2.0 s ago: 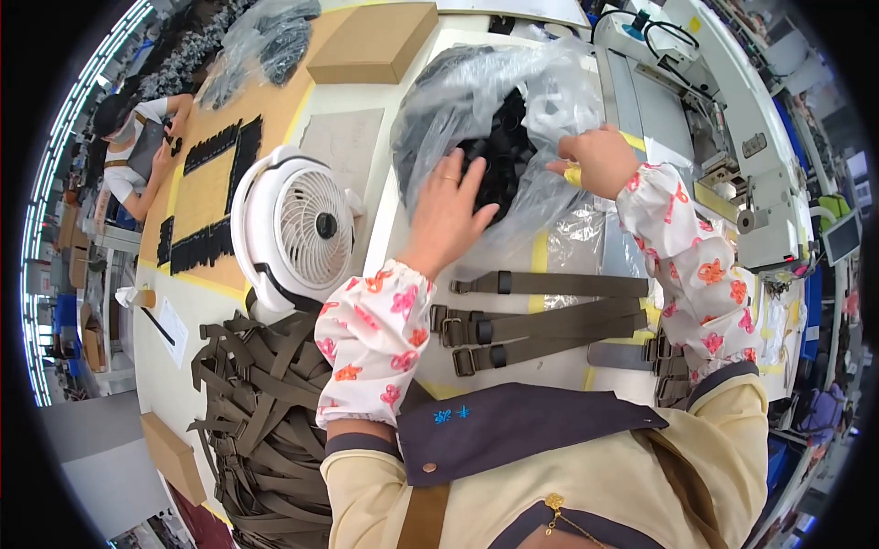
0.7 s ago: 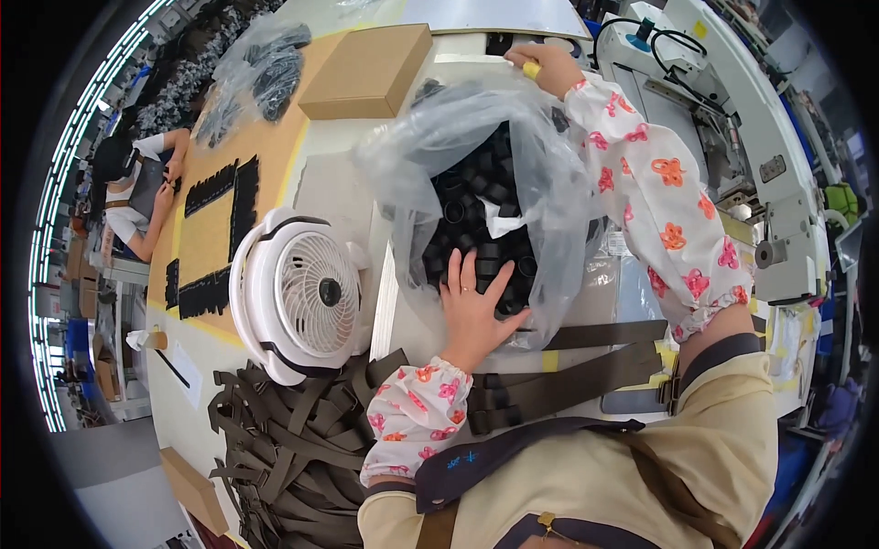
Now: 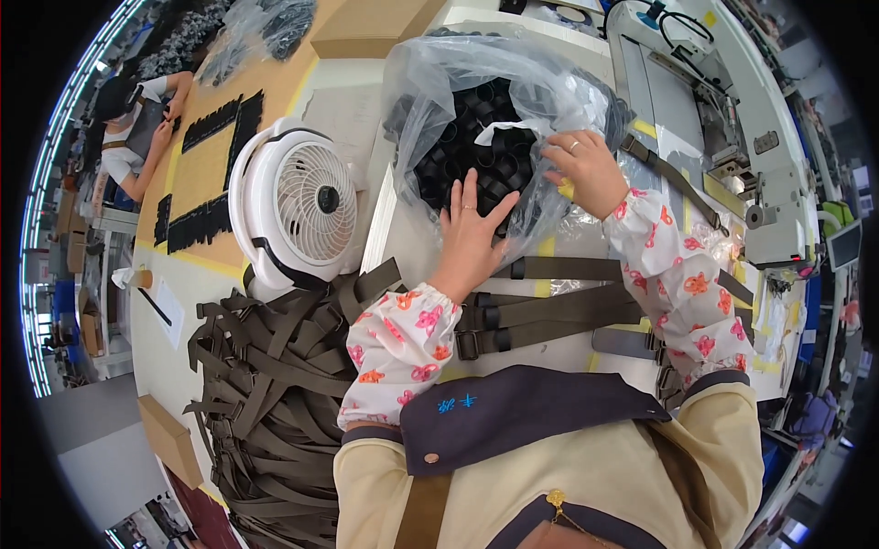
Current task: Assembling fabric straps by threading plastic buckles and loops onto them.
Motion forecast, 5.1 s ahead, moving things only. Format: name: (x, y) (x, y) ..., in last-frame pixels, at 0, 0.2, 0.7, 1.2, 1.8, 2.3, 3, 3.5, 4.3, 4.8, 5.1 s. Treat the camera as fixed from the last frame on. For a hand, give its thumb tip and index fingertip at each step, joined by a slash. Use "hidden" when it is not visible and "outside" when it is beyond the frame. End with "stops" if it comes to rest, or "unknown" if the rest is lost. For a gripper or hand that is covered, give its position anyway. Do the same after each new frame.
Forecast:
black loop: hidden hidden (512, 179) (477, 312) (494, 355) (499, 361) (578, 321) (625, 306) (568, 316) hidden hidden
olive strap with buckle: (379, 328) (379, 328) (379, 328) (379, 328) (379, 328) (355, 327) (413, 314) (448, 290) (430, 298) (554, 285) (547, 279)
left hand: (503, 242)/(512, 199) (486, 283)/(491, 253) (494, 351)/(491, 324) (469, 331)/(469, 324) (492, 364)/(489, 345) (389, 364)/(390, 361) (516, 342)/(531, 325) (544, 313)/(558, 300) (546, 338)/(552, 326) (502, 299)/(491, 290) (510, 312)/(518, 288)
right hand: (548, 178)/(544, 153) (506, 196)/(515, 185) (506, 184)/(509, 174) (484, 318)/(477, 300) (507, 358)/(500, 348) (508, 362)/(506, 352) (576, 337)/(572, 325) (623, 319)/(616, 308) (574, 323)/(568, 324) (647, 291)/(642, 281) (622, 260)/(628, 235)

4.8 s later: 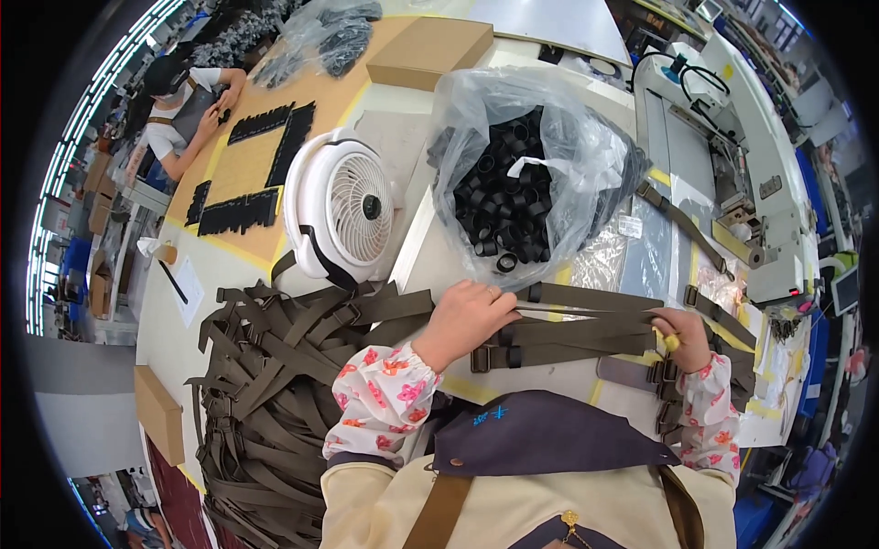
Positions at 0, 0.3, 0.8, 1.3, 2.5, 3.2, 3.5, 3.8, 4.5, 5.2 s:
black loop: hidden hidden (501, 259) (495, 333) (495, 351) (513, 334) (505, 360) (580, 328) hidden hidden
olive strap with buckle: hidden hidden hidden hidden (298, 374) (408, 316) (412, 339) (495, 334) (573, 310) (559, 313)
left hand: (517, 316)/(509, 306) (523, 333)/(533, 310) (491, 330)/(493, 318) (495, 346)/(492, 322) (394, 364)/(408, 353) (488, 352)/(492, 343) (518, 378)/(509, 338) (490, 348)/(480, 335) (511, 340)/(528, 316) (494, 325)/(487, 311)
right hand: (652, 322)/(648, 313) (631, 290)/(637, 268) (503, 273)/(509, 264) (514, 348)/(513, 339) (499, 363)/(490, 332) (516, 338)/(517, 343) (504, 366)/(510, 375) (585, 335)/(577, 322) (670, 302)/(664, 286) (513, 284)/(515, 278)

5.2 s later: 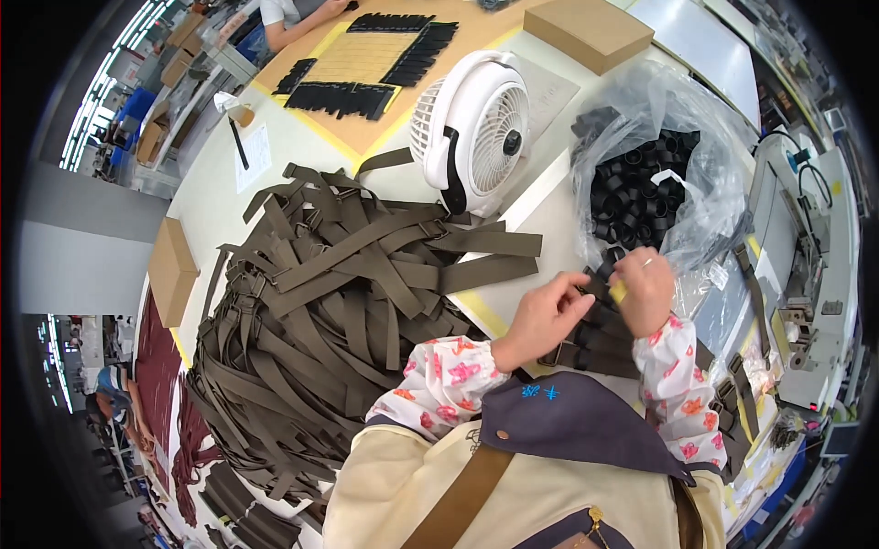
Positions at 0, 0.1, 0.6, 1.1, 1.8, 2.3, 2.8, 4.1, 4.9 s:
black loop: (602, 279) (588, 289) (572, 322) (573, 333) (578, 321) (584, 321) (603, 381) (738, 473) (741, 473)
left hand: (588, 307)/(585, 290) (584, 301)/(578, 287) (564, 327)/(559, 328) (561, 326)/(561, 315) (571, 315)/(568, 295) (570, 306)/(566, 283) (609, 361)/(616, 349) (746, 460)/(752, 448) (747, 464)/(755, 457)
right hand: (617, 276)/(623, 271) (599, 295)/(606, 291) (583, 326)/(580, 317) (584, 328)/(580, 322) (580, 329)/(593, 320) (585, 342)/(597, 329) (603, 403)/(613, 397) (726, 520)/(732, 518) (723, 484)/(732, 476)

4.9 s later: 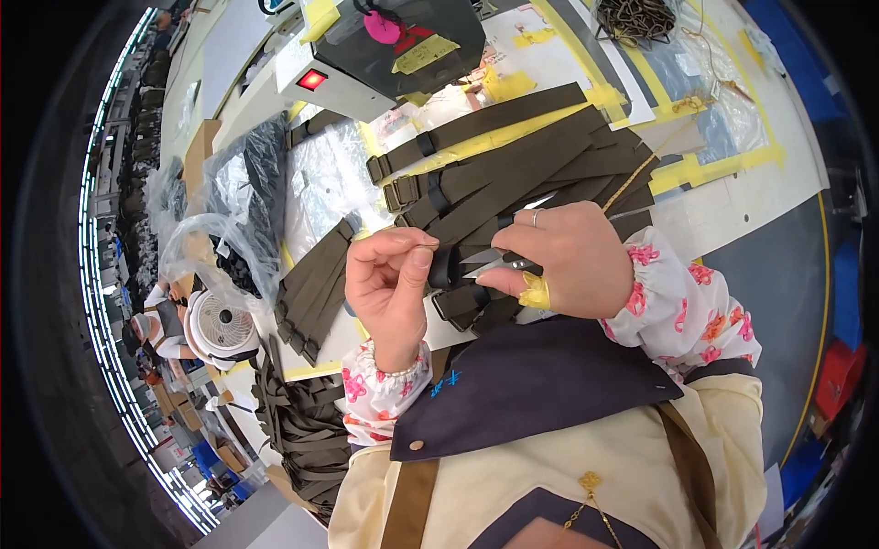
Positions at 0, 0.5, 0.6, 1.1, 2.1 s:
black loop: (442, 268) (448, 271) (451, 271) (441, 279) (363, 322)
thread snips on a cord: (501, 261) (496, 266) (499, 266) (620, 143) (632, 206)
left hand: (423, 252)/(398, 243) (432, 258)/(409, 250) (434, 257)/(411, 248) (423, 265)/(401, 254) (354, 305)/(352, 294)
right hand: (496, 282)/(509, 247) (486, 287)/(502, 260) (486, 287)/(503, 260) (606, 165)/(610, 141) (594, 344)/(590, 344)

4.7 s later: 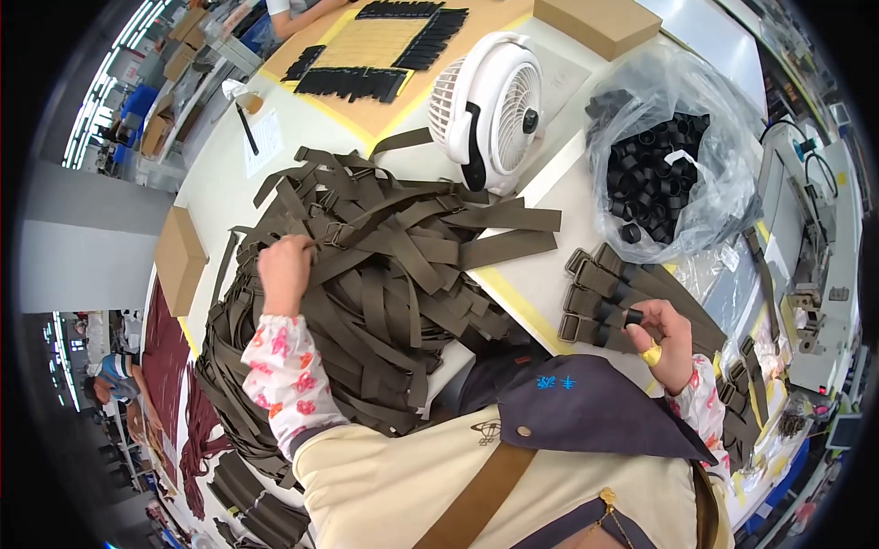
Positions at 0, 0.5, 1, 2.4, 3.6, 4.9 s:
black loop: (633, 318) (623, 302) (636, 319) hidden hidden hidden
olive strap with buckle: (305, 254) (546, 316) (571, 273) (645, 307) hidden hidden
black loop: hidden hidden hidden (620, 234) (540, 288) (559, 323)
left hand: (306, 248)/(307, 240) (589, 288)/(609, 285) (622, 329)/(639, 309) (595, 324)/(619, 301) (536, 279)/(533, 275) (417, 278)/(430, 260)
right hand: (631, 328)/(634, 312) (630, 306)/(622, 294) (640, 318)/(637, 317) (626, 240)/(636, 233) (583, 272)/(574, 274) (557, 328)/(560, 323)

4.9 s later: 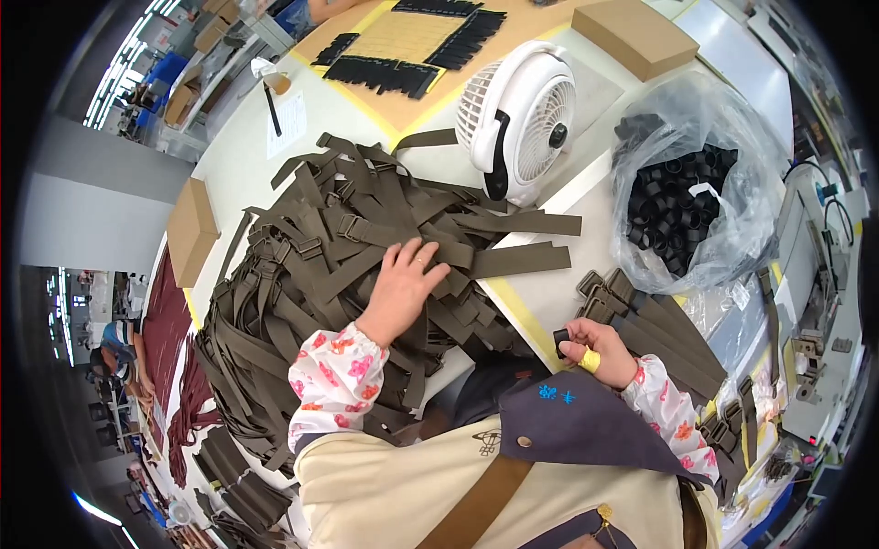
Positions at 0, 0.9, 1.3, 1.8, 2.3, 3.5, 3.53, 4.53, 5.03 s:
black loop: (562, 342) (645, 336) (612, 337) (599, 359) (599, 359) (599, 359) (599, 359) hidden hidden
olive strap with buckle: (412, 244) (538, 257) (524, 284) (620, 366) (621, 370) (621, 370) (621, 370) hidden hidden
black loop: hidden hidden hidden hidden hidden (625, 328) (622, 328) (600, 348) (612, 335)
olive strap with buckle: hidden hidden hidden hidden hidden hidden hidden (444, 234) (458, 220)
left hand: (426, 281)/(441, 265) (605, 332)/(623, 327) (606, 353)/(618, 338) (613, 347)/(616, 331) (610, 323)/(630, 310) (614, 326)/(613, 317) (612, 327)/(612, 318) (506, 251)/(507, 236) (449, 216)/(456, 211)
right hand: (560, 347)/(563, 342) (659, 335)/(656, 329) (625, 344)/(612, 346) (661, 367)/(666, 359) (690, 312)/(697, 301) (633, 324)/(638, 317) (633, 325)/(636, 317) (600, 354)/(600, 340) (605, 348)/(613, 327)

